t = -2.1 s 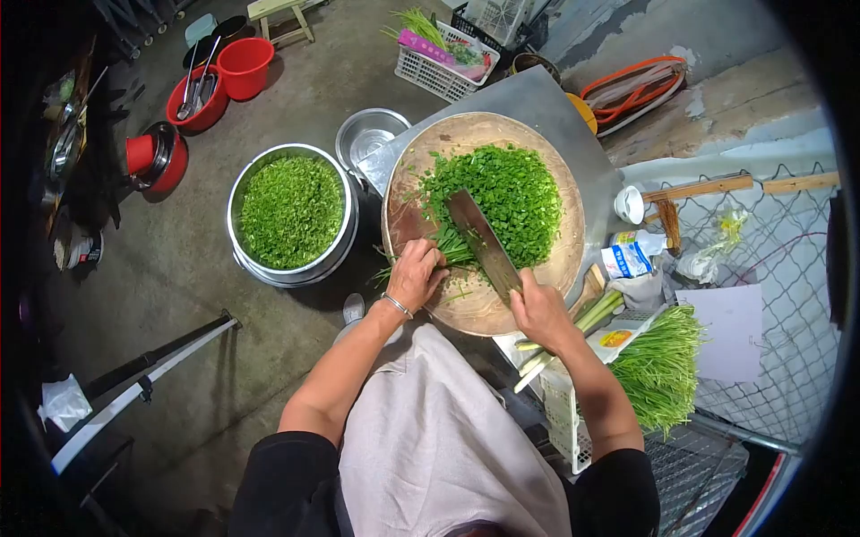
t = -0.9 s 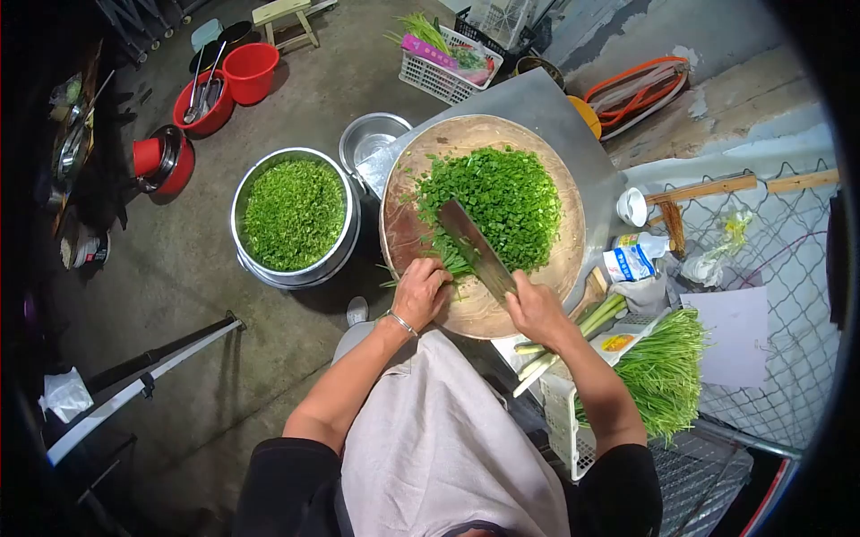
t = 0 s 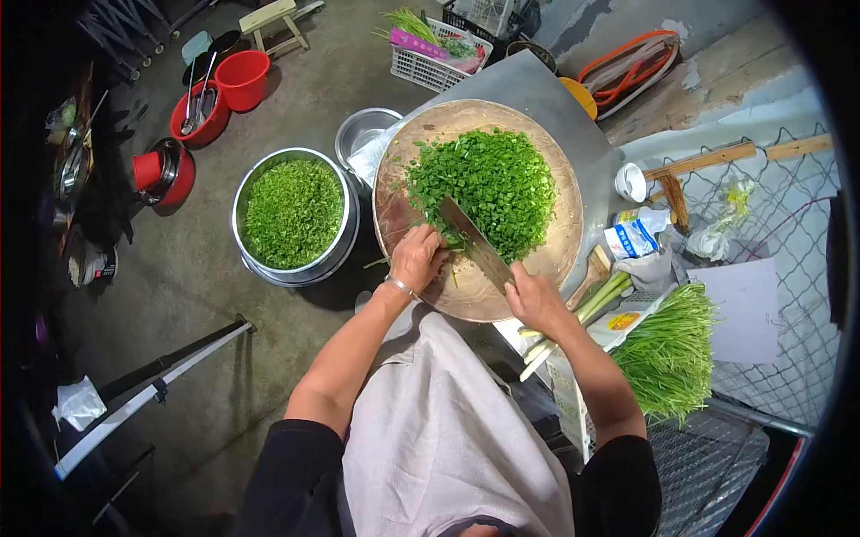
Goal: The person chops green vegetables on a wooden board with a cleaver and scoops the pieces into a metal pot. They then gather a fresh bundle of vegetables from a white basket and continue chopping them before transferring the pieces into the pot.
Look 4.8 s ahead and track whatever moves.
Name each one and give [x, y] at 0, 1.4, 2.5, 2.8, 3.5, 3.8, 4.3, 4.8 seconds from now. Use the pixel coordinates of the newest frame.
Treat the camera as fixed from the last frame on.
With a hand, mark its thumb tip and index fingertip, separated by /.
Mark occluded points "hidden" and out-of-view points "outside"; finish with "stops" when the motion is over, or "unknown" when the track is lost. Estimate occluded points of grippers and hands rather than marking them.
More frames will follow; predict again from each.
steel cleaver with wooden handle: [478, 250] [465, 251] [443, 256] [507, 221] [536, 287] [496, 274] [502, 273] [512, 280]
bunch of leafy green stalks: [446, 239] [428, 243] hidden hidden hidden hidden hidden hidden
left hand: [441, 254]/[439, 247] [425, 262]/[422, 254] [312, 276]/[315, 267] [401, 271]/[406, 257] [481, 236]/[476, 161] [510, 255]/[501, 188] [503, 245]/[507, 205] [514, 249]/[521, 204]
right hand: [509, 285]/[517, 275] [492, 292]/[500, 281] [480, 287]/[483, 277] [514, 268]/[517, 254] [522, 310]/[520, 316] [483, 280]/[485, 285] [488, 281]/[488, 285] [495, 284]/[495, 287]

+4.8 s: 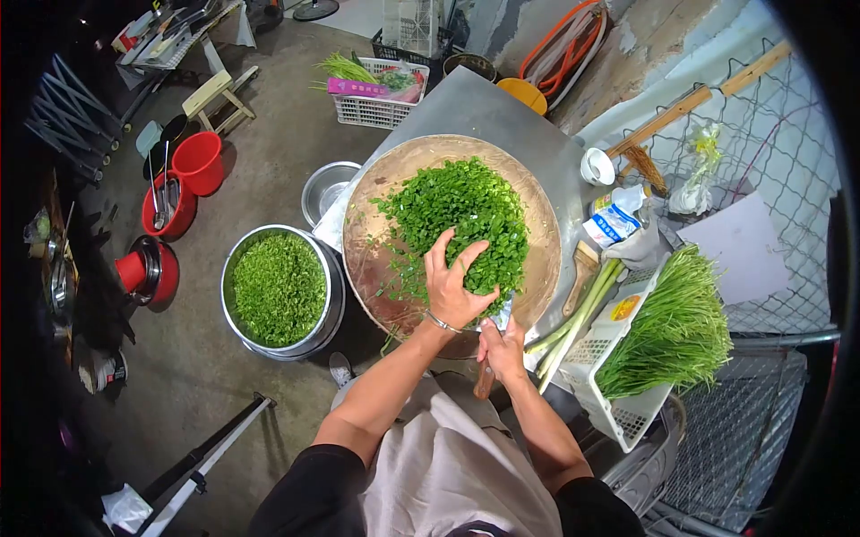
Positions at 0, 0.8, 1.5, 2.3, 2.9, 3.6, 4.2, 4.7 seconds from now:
steel cleaver with wooden handle: [499, 311] [295, 321] [345, 266] [537, 257] [489, 277] [484, 288] [315, 298] [280, 278]
pile of chopped green vegetables: [457, 228] [463, 224] [463, 224] [477, 218] [462, 217] [457, 223] [432, 224] [432, 224]
left hand: [491, 284]/[484, 242] [269, 309]/[244, 283] [255, 259]/[263, 260] [468, 230]/[452, 180] [476, 251]/[464, 216] [465, 258]/[453, 220] [280, 291]/[258, 267] [238, 286]/[232, 279]
right hand: [482, 320]/[484, 323] [285, 336]/[291, 336] [347, 319]/[350, 320] [537, 287]/[536, 288] [482, 289]/[484, 291] [471, 299]/[474, 303] [307, 320]/[315, 323] [290, 322]/[297, 303]

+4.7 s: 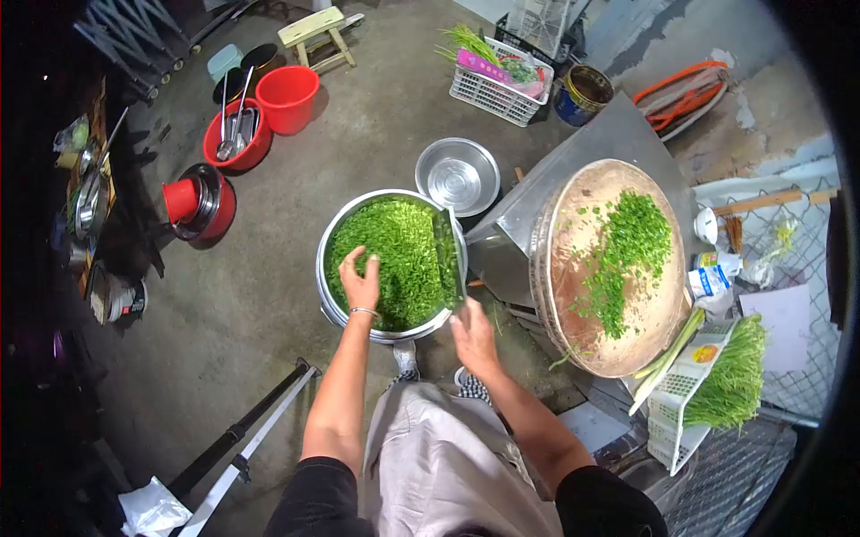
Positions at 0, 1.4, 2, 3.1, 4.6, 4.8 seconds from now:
steel cleaver with wooden handle: [450, 264] [657, 233] [658, 263] [454, 251] [672, 349] [661, 331]
pile of chopped green vegetables: [626, 252] [629, 236] [625, 242] [614, 285] stops
left hand: [373, 258]/[362, 247] [664, 259]/[660, 213] [661, 262]/[663, 228] [352, 253]/[354, 248] [601, 267]/[603, 257] [600, 265]/[601, 255]
right hand: [455, 318]/[467, 298] [665, 264]/[661, 270] [655, 289]/[652, 295] [463, 304]/[469, 291] [666, 374]/[659, 380] [658, 360]/[651, 362]

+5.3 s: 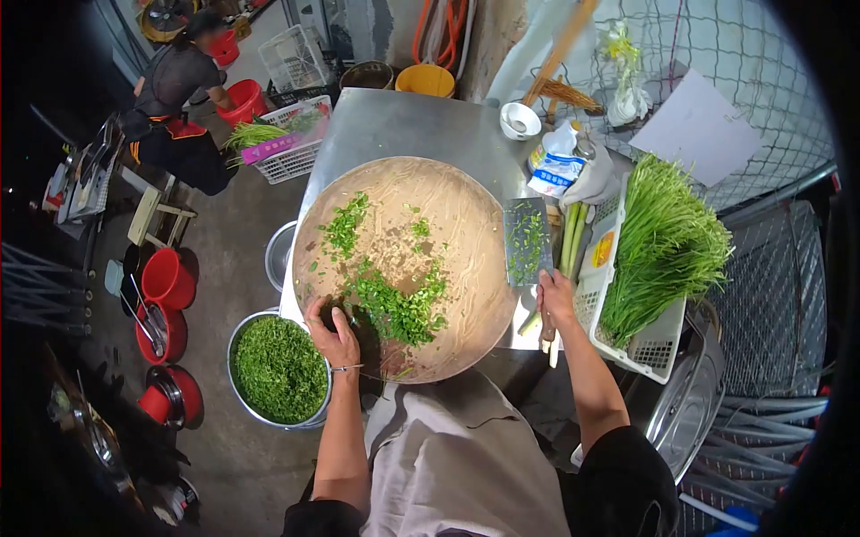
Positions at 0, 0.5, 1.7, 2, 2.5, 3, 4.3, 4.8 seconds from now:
steel cleaver with wooden handle: [529, 246] [420, 188] [459, 212] [422, 269] [456, 296] [311, 350] [255, 392] [264, 415]
pile of chopped green vegetables: [392, 295] [392, 295] [392, 295] [415, 299] [430, 302] [295, 339] hidden hidden
left hand: [334, 310]/[323, 299] [331, 311]/[306, 300] [356, 303]/[325, 286] [401, 312]/[374, 285] [419, 307]/[377, 285] [295, 346]/[271, 337] [267, 404]/[233, 379] [281, 407]/[254, 374]
right hand: [540, 270]/[538, 280] [445, 190]/[455, 202] [488, 213]/[495, 222] [460, 262]/[467, 263] [480, 315]/[488, 324] [331, 381]/[342, 382] [287, 421]/[274, 407] [306, 445]/[288, 432]

